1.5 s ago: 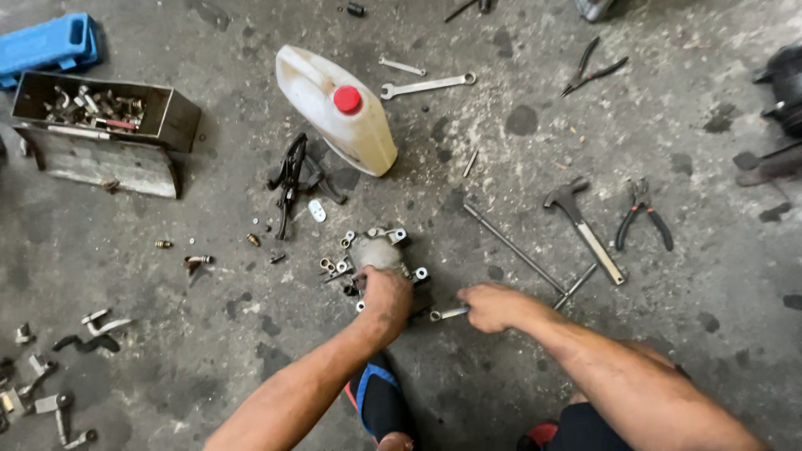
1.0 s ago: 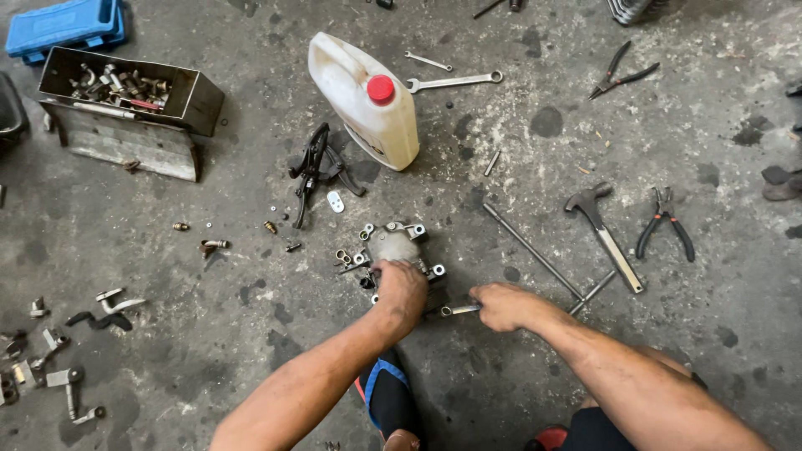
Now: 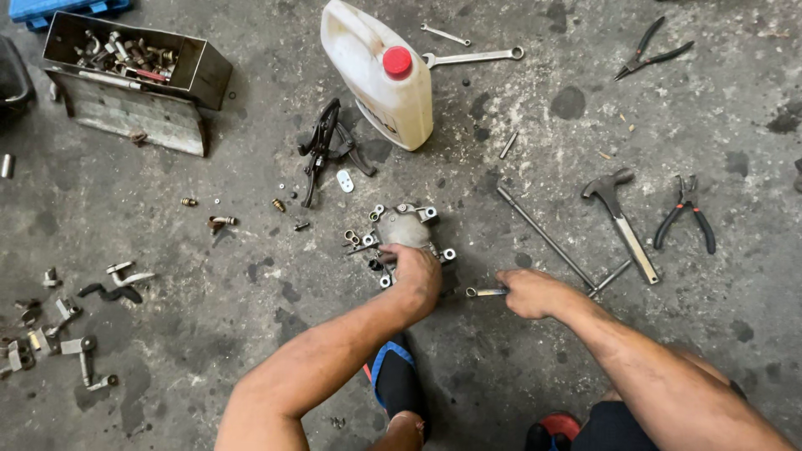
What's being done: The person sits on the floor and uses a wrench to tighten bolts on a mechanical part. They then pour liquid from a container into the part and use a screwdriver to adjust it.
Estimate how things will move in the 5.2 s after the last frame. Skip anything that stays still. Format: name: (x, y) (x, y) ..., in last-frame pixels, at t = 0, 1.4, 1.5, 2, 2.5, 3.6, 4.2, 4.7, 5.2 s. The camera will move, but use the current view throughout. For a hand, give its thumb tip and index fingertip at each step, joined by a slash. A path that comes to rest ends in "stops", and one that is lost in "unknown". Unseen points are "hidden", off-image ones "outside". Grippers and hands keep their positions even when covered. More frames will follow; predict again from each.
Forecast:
small silver wrench: (489, 292) (485, 291) (485, 294) (483, 295) (482, 295) (480, 297) (477, 296) (479, 295) (481, 275)
right hand: (516, 296)/(499, 279) (514, 292)/(497, 278) (513, 293)/(495, 276) (514, 295)/(494, 278) (510, 296)/(491, 281) (506, 297)/(488, 279) (505, 297)/(486, 278) (506, 296)/(488, 278) (505, 279)/(490, 267)

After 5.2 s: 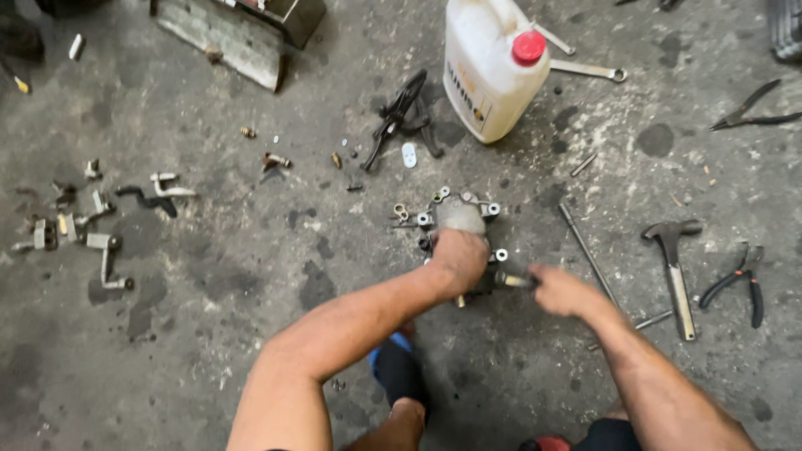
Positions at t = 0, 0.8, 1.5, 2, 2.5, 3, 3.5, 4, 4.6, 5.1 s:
small silver wrench: (518, 281) (509, 233) (475, 252) (478, 255) (478, 254) (503, 256) (522, 270) (563, 228) (747, 241) (626, 15)
metal compressor with black pulley: (460, 233) (460, 233) (460, 233) (460, 233) (455, 256) (458, 246) (478, 248) stops
curved silver pipe fitting: (460, 294) (451, 282) (459, 283) (389, 271) (327, 261) stops
left hand: (472, 259)/(470, 254) (455, 241)/(419, 213) (460, 270)/(447, 247) (399, 225)/(373, 194) (462, 325)/(417, 265) (456, 284)/(408, 252) (446, 211)/(434, 195) (494, 274)/(470, 204) (489, 274)/(478, 205) (468, 266)/(465, 230)
right hand: (543, 289)/(529, 275) (501, 256)/(514, 241) (468, 274)/(477, 232) (467, 279)/(483, 233) (466, 270)/(489, 233) (509, 272)/(513, 272) (517, 275)/(516, 283) (552, 239)/(563, 238) (719, 245)/(713, 239) (626, 28)/(636, 18)

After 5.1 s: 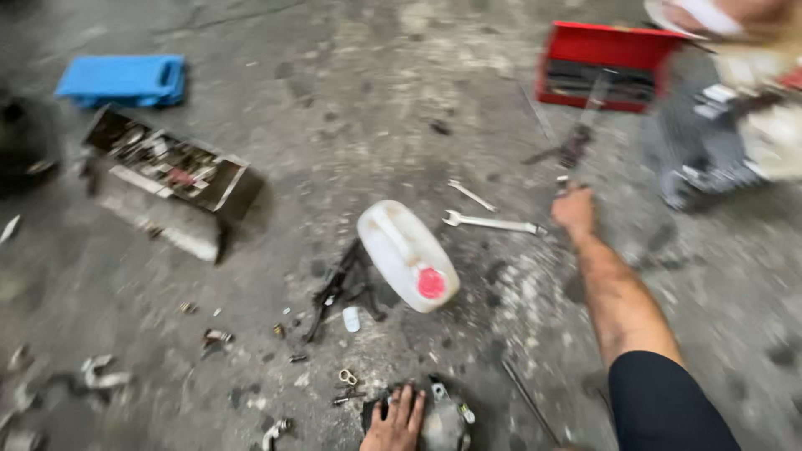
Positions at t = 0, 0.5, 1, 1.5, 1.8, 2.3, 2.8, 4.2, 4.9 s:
small silver wrench: (564, 184) (584, 198) (588, 293) (594, 427) (615, 419) hidden hidden hidden hidden
screwdriver with dark red handle: (581, 130) (581, 130) (567, 386) outside outside (448, 447) (411, 432) (428, 410) (428, 410)
white plastic oil jug: (407, 256) (407, 256) (407, 256) (407, 256) (407, 256) (407, 256) (421, 264) (406, 316) (458, 260)
red jug cap: (430, 283) (430, 283) (430, 283) (430, 283) (430, 283) (430, 283) (441, 268) (384, 392) outside
left hand: (423, 428)/(420, 387) (414, 437)/(418, 393) (435, 441)/(423, 364) outside outside/(434, 432) outside/(368, 436) outside outside/(350, 382) outside/(379, 442)
right hand: (564, 196)/(573, 186) (579, 209)/(589, 199) (575, 404)/(566, 400) (594, 447)/(599, 432) (602, 426)/(611, 420) (474, 308)/(497, 274) (452, 269)/(441, 250) (402, 375)/(401, 349) (493, 265)/(496, 260)

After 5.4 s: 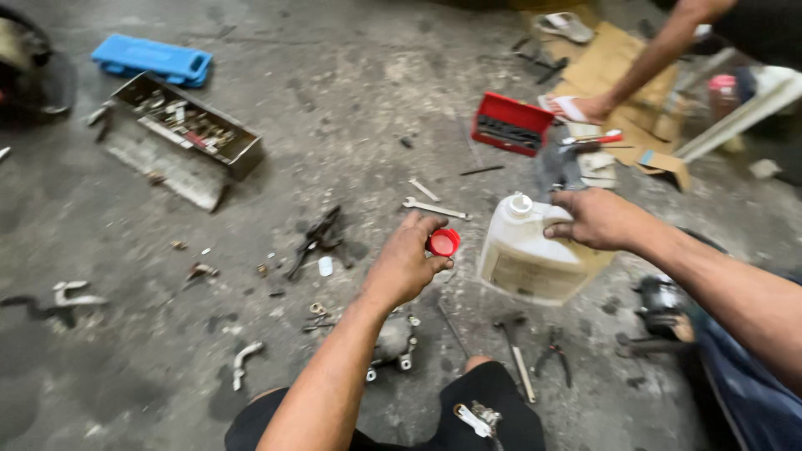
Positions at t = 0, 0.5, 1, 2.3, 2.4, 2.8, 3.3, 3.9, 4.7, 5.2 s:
white plastic oil jug: (539, 254) (578, 309) (580, 312) (579, 314) (579, 311) (593, 312) (595, 317) (597, 305) (603, 306) (576, 299)
red jug cap: (442, 242) (502, 249) (483, 250) stops
left hand: (449, 268)/(443, 224) (503, 273)/(499, 230) (493, 275)/(486, 232) (503, 275)/(492, 234) stops
right hand: (545, 234)/(550, 210) (571, 279)/(542, 239) (561, 280)/(524, 249) (566, 282)/(530, 247) (564, 279)/(527, 245) (570, 279)/(525, 253) (571, 282)/(524, 256) (571, 270)/(525, 249) stops

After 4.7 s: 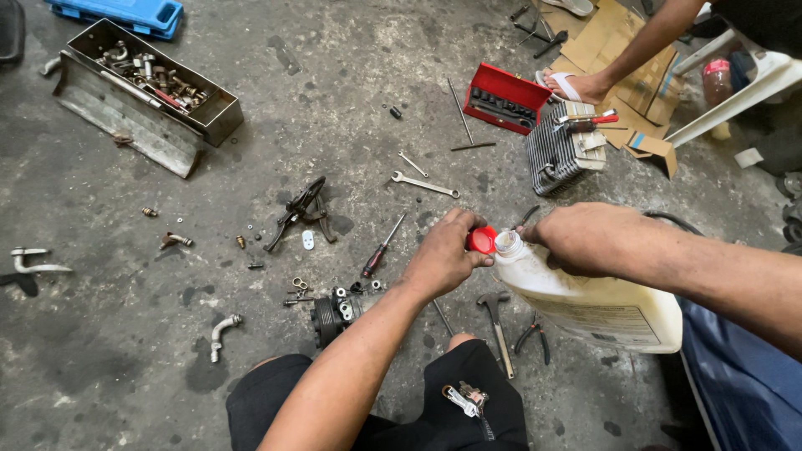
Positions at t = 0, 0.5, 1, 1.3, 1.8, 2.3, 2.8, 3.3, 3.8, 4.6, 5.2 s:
screwdriver with dark red handle: (381, 249) (381, 249) (381, 249) (381, 249) (381, 249) (381, 249) (381, 249) (381, 249) (377, 211) (245, 437) (89, 442)
white plastic oil jug: (589, 301) (562, 292) (505, 259) (494, 259) (479, 237) (489, 236) stops
red jug cap: (482, 241) (481, 238) (478, 237) (458, 249) (450, 258) (453, 262) (468, 240) (494, 303) (476, 314) (450, 284) (436, 283)
left hand: (491, 265)/(482, 227) (490, 262)/(481, 225) (485, 263)/(477, 222) (467, 271)/(456, 232) (458, 284)/(450, 241) (458, 286)/(449, 243) (456, 258)/(465, 223) (391, 251)/(372, 241) (381, 205)/(371, 192) (246, 374)/(260, 379) (115, 401)/(108, 400)
right hand: (556, 263)/(517, 240) (560, 264)/(519, 236) (520, 253)/(536, 248) (510, 244)/(521, 248) (493, 221)/(509, 225) (478, 240)/(485, 218) (455, 265)/(466, 225) (480, 323)/(503, 288) (463, 332)/(484, 299) (434, 301)/(459, 269) (422, 299)/(443, 267)

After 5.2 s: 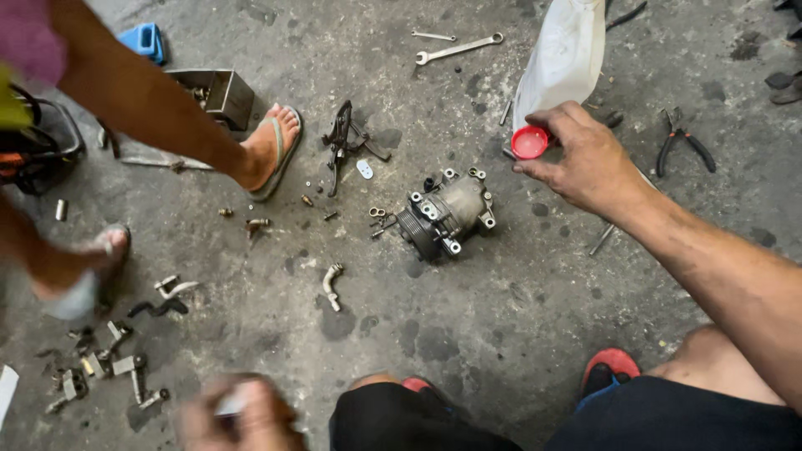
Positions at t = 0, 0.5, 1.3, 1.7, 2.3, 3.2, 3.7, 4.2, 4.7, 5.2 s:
screwdriver with dark red handle: (238, 403) (439, 118) (403, 144) (408, 146) (412, 151) (410, 154) (404, 158) stops
red jug cap: (529, 143) (527, 137) (496, 160) (493, 163) (489, 167) (460, 202) (460, 202) (458, 204) stops
left hand: (243, 364)/(242, 366) (450, 84)/(424, 79) (430, 140)/(410, 132) (437, 144)/(417, 136) (441, 148)/(422, 139) (446, 155)/(432, 143) stops
right hand: (518, 170)/(532, 119) (514, 167)/(529, 116) (489, 185)/(497, 137) (486, 188)/(493, 142) (482, 191)/(487, 148) (463, 220)/(456, 186) (464, 219)/(459, 187) (464, 220)/(454, 188) stops

